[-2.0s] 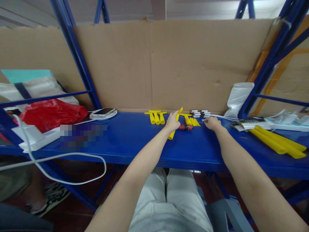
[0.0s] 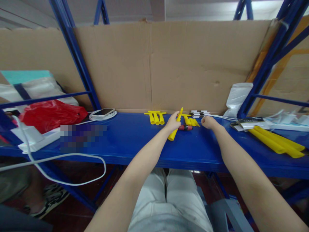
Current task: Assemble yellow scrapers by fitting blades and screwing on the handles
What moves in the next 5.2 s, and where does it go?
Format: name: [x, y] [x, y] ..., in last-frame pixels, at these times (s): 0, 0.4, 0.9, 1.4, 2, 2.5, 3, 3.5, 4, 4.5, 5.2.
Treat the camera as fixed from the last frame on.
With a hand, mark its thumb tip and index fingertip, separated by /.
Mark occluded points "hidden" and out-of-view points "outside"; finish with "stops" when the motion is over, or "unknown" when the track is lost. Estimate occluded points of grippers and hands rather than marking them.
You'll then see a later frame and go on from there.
red and black screwdriver: [183, 128] [183, 128] [183, 128] [183, 128] [183, 128] [183, 128] [183, 128] [183, 125] [190, 116] [199, 108] [200, 108]
small metal screw: [203, 117] [189, 114] [188, 114] [188, 113] hidden hidden hidden hidden hidden hidden hidden
left hand: [180, 124]/[180, 110] [183, 125]/[184, 112] [185, 125]/[187, 112] [187, 124]/[188, 112] [186, 124]/[188, 111] [187, 122]/[188, 109] [177, 120]/[171, 112] [176, 119]/[171, 111] [177, 119]/[172, 111] [178, 122]/[174, 114] [179, 123]/[176, 114]
right hand: [204, 123]/[201, 124] [189, 114]/[191, 113] [186, 114]/[190, 112] [186, 113]/[190, 111] [188, 112]/[189, 109] [186, 110]/[187, 111] [183, 125]/[184, 125] [182, 127]/[182, 128] [195, 104]/[199, 108] [210, 98]/[212, 101] [213, 98]/[216, 103]

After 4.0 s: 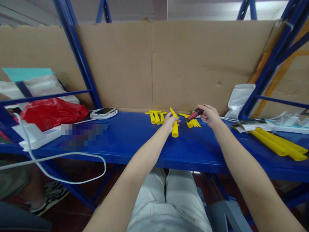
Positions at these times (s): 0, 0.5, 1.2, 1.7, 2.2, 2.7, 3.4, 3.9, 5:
red and black screwdriver: [192, 116] [201, 109] [202, 108] [203, 108] [199, 108] [196, 106] [196, 106] [197, 109] [199, 104]
left hand: [178, 119]/[173, 111] [178, 122]/[175, 114] [180, 123]/[177, 114] [181, 122]/[179, 113] [179, 122]/[176, 113] [176, 121]/[173, 112] [177, 121]/[173, 112] stops
right hand: [197, 105]/[201, 108] [212, 98]/[213, 102] [214, 98]/[218, 103] [216, 100]/[219, 103] unknown

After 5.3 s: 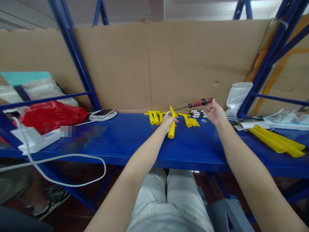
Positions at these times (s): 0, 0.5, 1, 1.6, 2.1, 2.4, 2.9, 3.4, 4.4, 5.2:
red and black screwdriver: [196, 104] [196, 106] [196, 104] [196, 103] [197, 106] [197, 105] [197, 105] [198, 106] hidden [189, 117]

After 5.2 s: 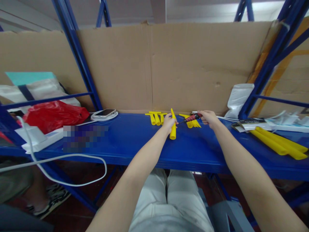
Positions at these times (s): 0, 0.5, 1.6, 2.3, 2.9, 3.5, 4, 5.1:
red and black screwdriver: [191, 118] [188, 123] [187, 128] stops
black and white packaging card: hidden hidden hidden hidden hidden [200, 115] [198, 106] [185, 114]
right hand: [197, 111]/[201, 114] [194, 118]/[196, 122] [194, 125]/[195, 129] [201, 122]/[201, 126] [201, 111]/[204, 108] [202, 114]/[205, 113] [200, 105]/[203, 103] [190, 114]/[189, 113]

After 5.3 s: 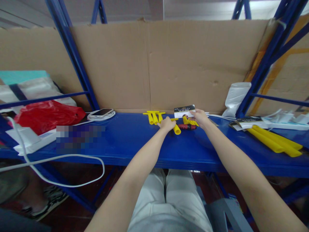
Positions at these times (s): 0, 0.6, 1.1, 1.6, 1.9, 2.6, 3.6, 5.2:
yellow scraper with tube handle: [176, 128] [169, 121] [164, 119] [162, 114] [164, 115] [183, 119] [188, 126] [187, 129]
black and white packaging card: [184, 111] [187, 109] [187, 110] [189, 111] [180, 115] [178, 115] [184, 108] [183, 111]
left hand: [175, 122]/[172, 120] [173, 119]/[170, 115] [160, 111]/[162, 110] [156, 110]/[156, 109] [162, 110]/[162, 110] [173, 112]/[173, 113] [173, 106]/[176, 108] [185, 115]/[186, 110]
right hand: [189, 112]/[188, 111] [192, 109]/[191, 108] [192, 107]/[193, 109] [196, 105]/[197, 109] [188, 109]/[188, 112] [186, 109]/[185, 110] [193, 104]/[192, 108] [188, 108]/[190, 109]

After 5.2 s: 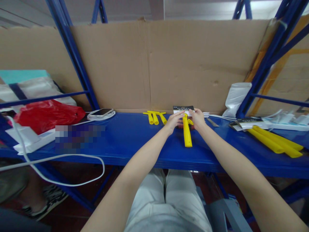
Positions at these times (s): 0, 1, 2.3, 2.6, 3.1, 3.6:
yellow scraper with tube handle: [187, 130] [189, 129] [258, 130] [268, 136] [272, 137] [276, 138]
black and white packaging card: [183, 111] [178, 110] [244, 107] [252, 119] hidden hidden
left hand: [185, 115]/[186, 110] [177, 110]/[181, 111] [181, 115]/[180, 111] [181, 115]/[181, 110] [168, 114]/[170, 108] [171, 123]/[169, 119]
right hand: [188, 108]/[190, 109] [182, 120]/[177, 116] [245, 118]/[239, 115] [260, 126]/[254, 126] unknown

